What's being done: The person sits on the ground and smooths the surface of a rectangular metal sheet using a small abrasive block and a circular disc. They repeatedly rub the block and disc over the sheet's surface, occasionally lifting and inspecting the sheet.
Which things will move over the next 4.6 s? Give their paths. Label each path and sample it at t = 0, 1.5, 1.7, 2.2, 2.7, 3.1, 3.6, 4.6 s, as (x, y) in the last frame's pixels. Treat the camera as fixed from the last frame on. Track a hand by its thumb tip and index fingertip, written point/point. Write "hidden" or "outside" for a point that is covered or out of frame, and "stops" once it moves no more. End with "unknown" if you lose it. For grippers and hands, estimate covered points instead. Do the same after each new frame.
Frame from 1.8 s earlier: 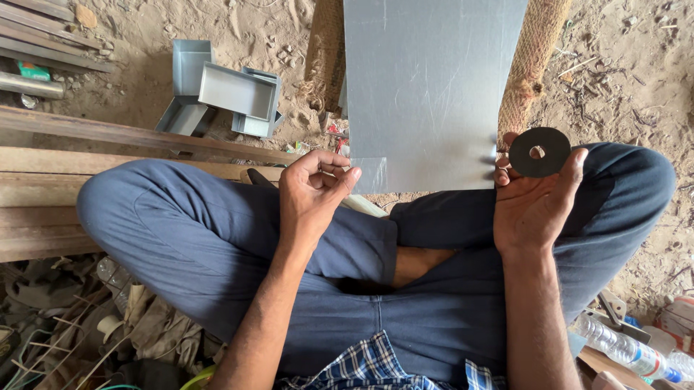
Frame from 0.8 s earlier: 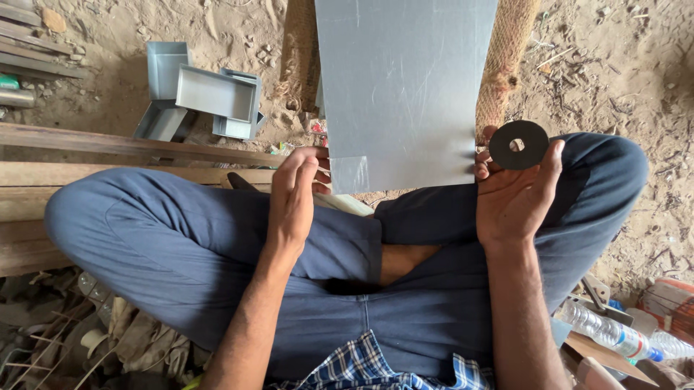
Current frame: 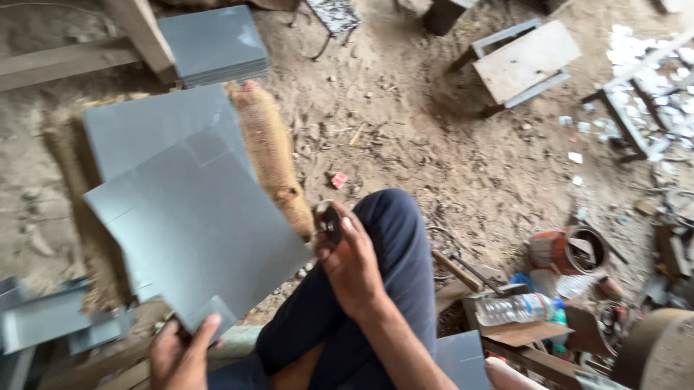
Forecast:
large rectangular metal sheet: (195, 227) (205, 225) (205, 227) (204, 228) (202, 222) (203, 221) (197, 222) (201, 215)
black abrasive disc: (331, 225) (230, 290) (244, 309) (236, 302) (227, 295) (231, 291) (225, 288) (236, 302)
small square metal piece: (211, 319) (225, 308) stops
left hand: (211, 320)/(205, 310) (231, 305)/(227, 307) (231, 305)/(224, 302) (231, 305)/(226, 304) (235, 303)/(228, 302) (236, 303)/(230, 300) (235, 305)/(229, 302) (231, 307)/(224, 309)
right hand: (341, 224)/(326, 205) (216, 293)/(244, 301) (230, 310)/(257, 320) (221, 305)/(250, 311) (210, 295)/(241, 301) (216, 292)/(244, 295) (212, 289)/(237, 290) (243, 310)/(259, 311)

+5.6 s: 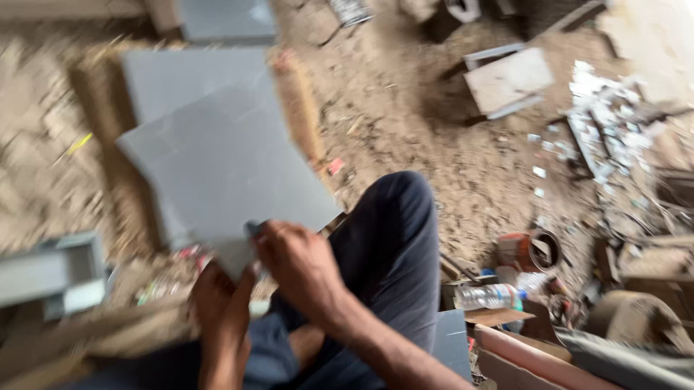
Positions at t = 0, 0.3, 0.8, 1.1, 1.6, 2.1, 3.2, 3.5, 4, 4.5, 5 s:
large rectangular metal sheet: (226, 173) (230, 168) (219, 175) (219, 177) (222, 181) (195, 186) (210, 210) (197, 213) (191, 212) (183, 211) (190, 209)
black abrasive disc: (256, 231) (275, 267) (260, 263) (252, 252) (264, 262) (283, 246) (220, 256) (181, 264) (151, 266) (185, 262) (174, 263)
small square metal piece: (235, 258) (249, 258) (240, 267) (244, 270) (248, 268) (177, 284) (168, 283) (163, 285) (163, 282) (164, 287) (168, 285)
left hand: (255, 266)/(245, 259) (253, 264)/(246, 268) (249, 268)/(241, 267) (252, 268)/(244, 269) (255, 268)/(247, 270) (184, 280)/(178, 283) (175, 283)/(142, 275) (174, 285)/(144, 277) (175, 280)/(150, 281) stops
right hand: (265, 246)/(272, 246) (266, 272)/(278, 268) (247, 265)/(271, 267) (237, 250)/(264, 255) (250, 262)/(271, 263) (270, 248)/(283, 242) (218, 265)/(224, 257) (182, 272)/(184, 259) (150, 275)/(155, 264) (184, 271)/(187, 262) (175, 270)/(174, 262)

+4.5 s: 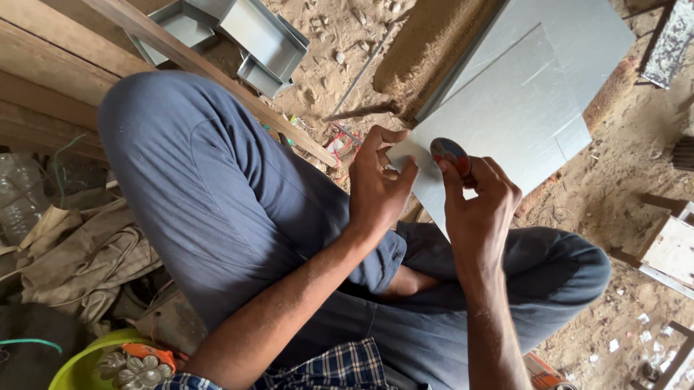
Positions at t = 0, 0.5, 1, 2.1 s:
black abrasive disc: (450, 158) (443, 150) (444, 151) (428, 145)
right hand: (443, 164)/(449, 159) (438, 156)/(441, 149) (440, 156)/(443, 152) (424, 153)/(430, 153)

